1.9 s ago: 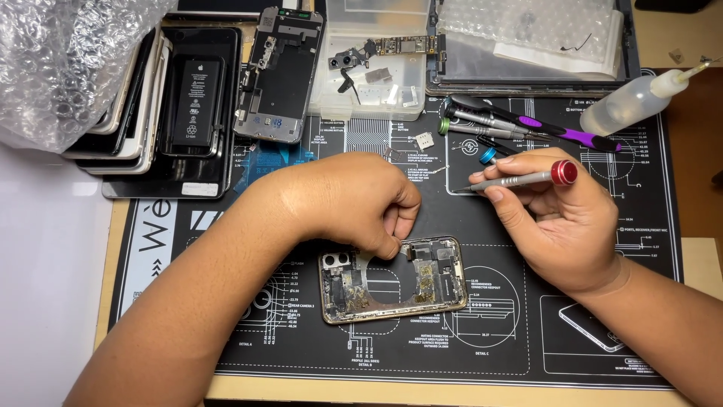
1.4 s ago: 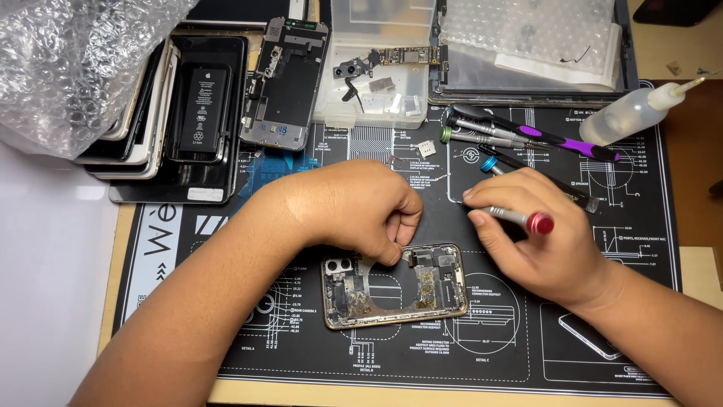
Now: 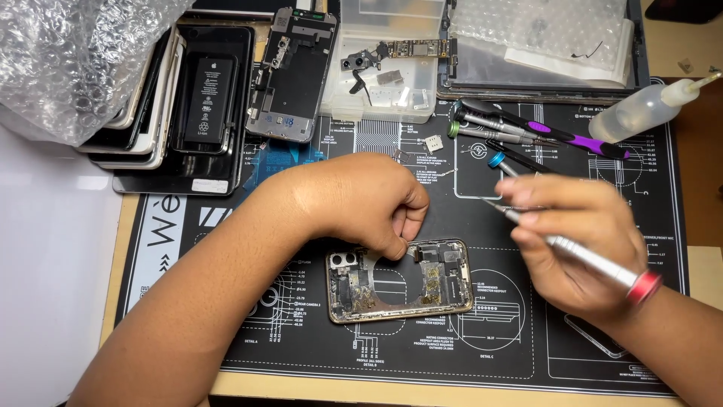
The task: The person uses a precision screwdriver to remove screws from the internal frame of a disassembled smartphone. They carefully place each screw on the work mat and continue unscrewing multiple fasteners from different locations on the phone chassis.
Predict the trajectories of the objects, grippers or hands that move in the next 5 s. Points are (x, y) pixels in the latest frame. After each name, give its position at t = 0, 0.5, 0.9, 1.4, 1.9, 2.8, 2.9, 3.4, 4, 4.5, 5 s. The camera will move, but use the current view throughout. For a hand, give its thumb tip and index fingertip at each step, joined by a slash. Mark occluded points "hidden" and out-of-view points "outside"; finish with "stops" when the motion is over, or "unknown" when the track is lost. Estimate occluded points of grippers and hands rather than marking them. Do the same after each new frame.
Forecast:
red-capped precision screwdriver: (578, 252) (513, 277) (503, 276) (497, 288) (495, 286) (499, 278) (498, 274) (525, 249) (541, 179) (536, 178) (528, 206)
right hand: (526, 235)/(527, 224) (484, 291)/(539, 268) (480, 288)/(524, 268) (483, 298)/(500, 300) (470, 306)/(506, 294) (475, 290)/(522, 277) (494, 286)/(521, 265) (505, 269)/(576, 227) (507, 195)/(537, 149) (503, 197)/(523, 152) (492, 207)/(486, 196)

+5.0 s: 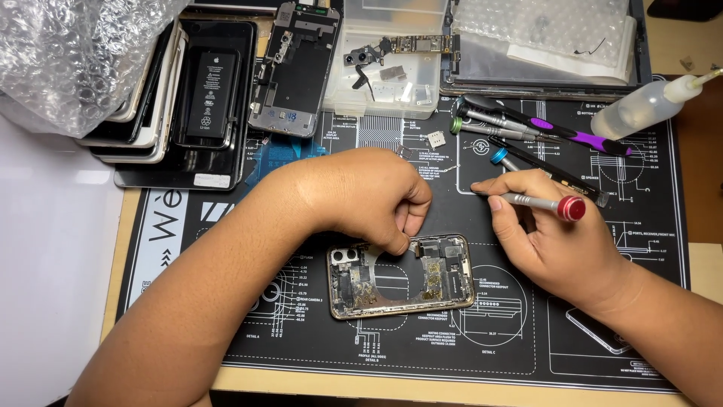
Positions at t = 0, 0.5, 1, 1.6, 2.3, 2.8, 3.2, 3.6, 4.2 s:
red-capped precision screwdriver: (531, 201) (550, 183) (569, 228) (504, 285) (499, 286) (487, 304) (489, 291) (495, 289) (500, 276)
right hand: (494, 202)/(488, 192) (516, 187)/(511, 185) (516, 216)/(524, 190) (480, 295)/(525, 277) (475, 298)/(518, 278) (488, 315)/(473, 287) (475, 298)/(506, 295) (489, 303)/(521, 289) (488, 288)/(520, 259)

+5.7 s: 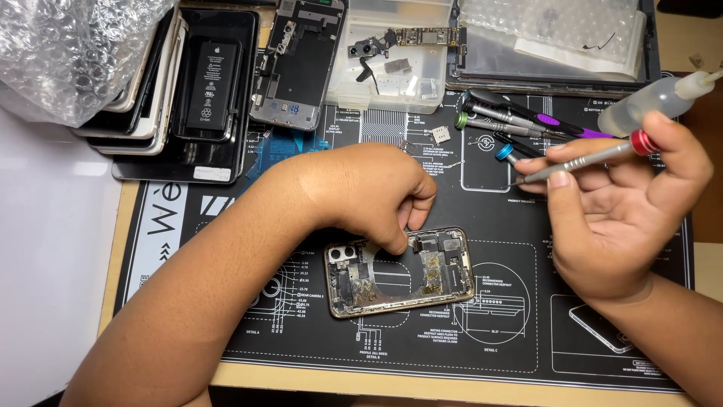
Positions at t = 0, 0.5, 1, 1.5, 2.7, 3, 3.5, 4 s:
red-capped precision screwdriver: (583, 162) (560, 160) (556, 174) (531, 218) (549, 219) (552, 216) (534, 303) (503, 293)
right hand: (564, 172)/(648, 128) (545, 173)/(613, 124) (528, 178)/(518, 177) (506, 210)/(503, 194) (519, 213)/(514, 197) (519, 209)/(515, 194) (486, 296)/(494, 274) (478, 299)/(529, 287)

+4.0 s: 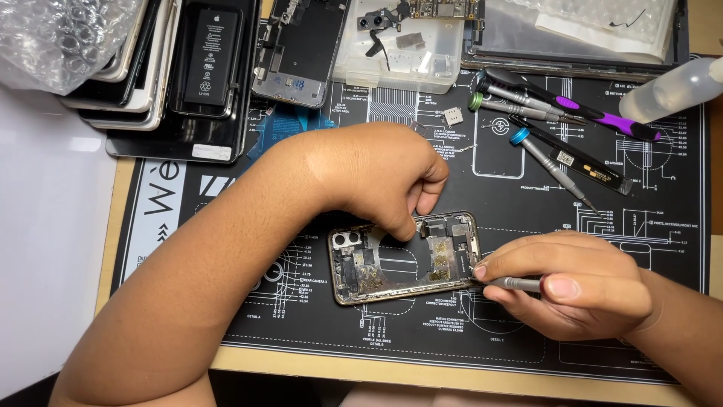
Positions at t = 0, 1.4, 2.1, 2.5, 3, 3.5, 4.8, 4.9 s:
red-capped precision screwdriver: (520, 284) (519, 304) (524, 285) (587, 201) (602, 149) (596, 138) (583, 191) (579, 196)
right hand: (490, 290)/(551, 278) (519, 309)/(551, 318) (508, 290)/(566, 288) (567, 214)/(659, 174) (592, 154)/(683, 102) (583, 149)/(660, 100) (554, 181)/(536, 178) (550, 183)/(532, 179)

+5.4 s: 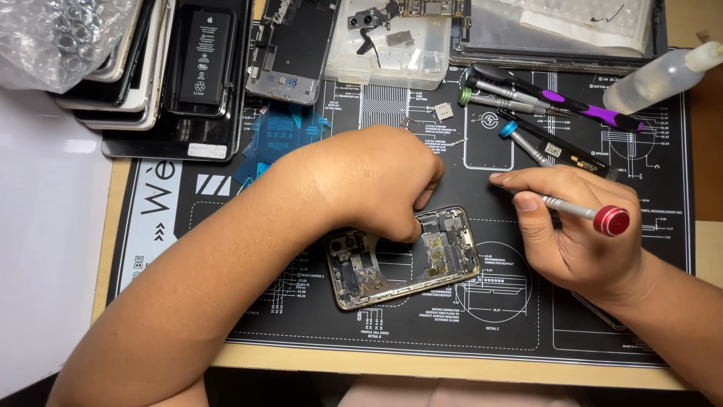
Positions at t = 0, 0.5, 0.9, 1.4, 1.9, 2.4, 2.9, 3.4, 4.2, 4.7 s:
red-capped precision screwdriver: (567, 207) (561, 214) (556, 214) (575, 211) (612, 224) (676, 216) (663, 207) (652, 202) (647, 198) (646, 199)
open smartphone chassis: (402, 259) (403, 268) (406, 271) stops
left hand: (398, 223)/(404, 212) (395, 227)/(390, 220) (401, 230)/(404, 203) (434, 236)/(444, 227) (448, 213)/(442, 218) (469, 142)/(470, 138) (453, 159)/(456, 158) (446, 162)/(448, 167) (441, 160)/(451, 164) (434, 164)/(453, 168)
right hand: (521, 189)/(510, 183) (518, 199)/(500, 185) (514, 201)/(499, 191) (529, 198)/(512, 188) (561, 206)/(533, 191) (636, 200)/(591, 189) (619, 190)/(576, 181) (605, 181)/(569, 179) (597, 178)/(565, 178) (597, 176)/(563, 178)

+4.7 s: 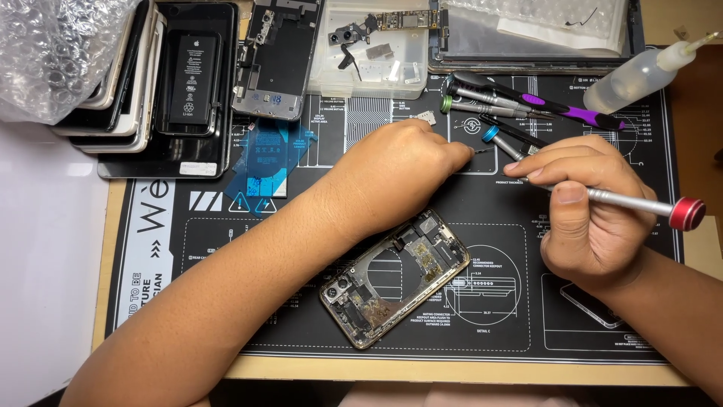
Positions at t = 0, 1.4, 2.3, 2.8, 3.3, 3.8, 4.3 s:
red-capped precision screwdriver: (617, 199) (612, 199) (628, 214) (611, 207) (608, 206) (603, 235) (552, 202)
left hand: (419, 170)/(438, 174) (428, 166)/(466, 159) (425, 162)/(435, 160) (425, 159)/(432, 156) (429, 160)/(442, 156) (402, 158)/(422, 155) (416, 209)/(421, 209)
right hand: (568, 178)/(539, 181) (564, 178)/(534, 184) (595, 190)/(553, 175) (572, 185)/(536, 174) (569, 182)/(535, 176) (552, 202)/(543, 178) (501, 216)/(614, 143)

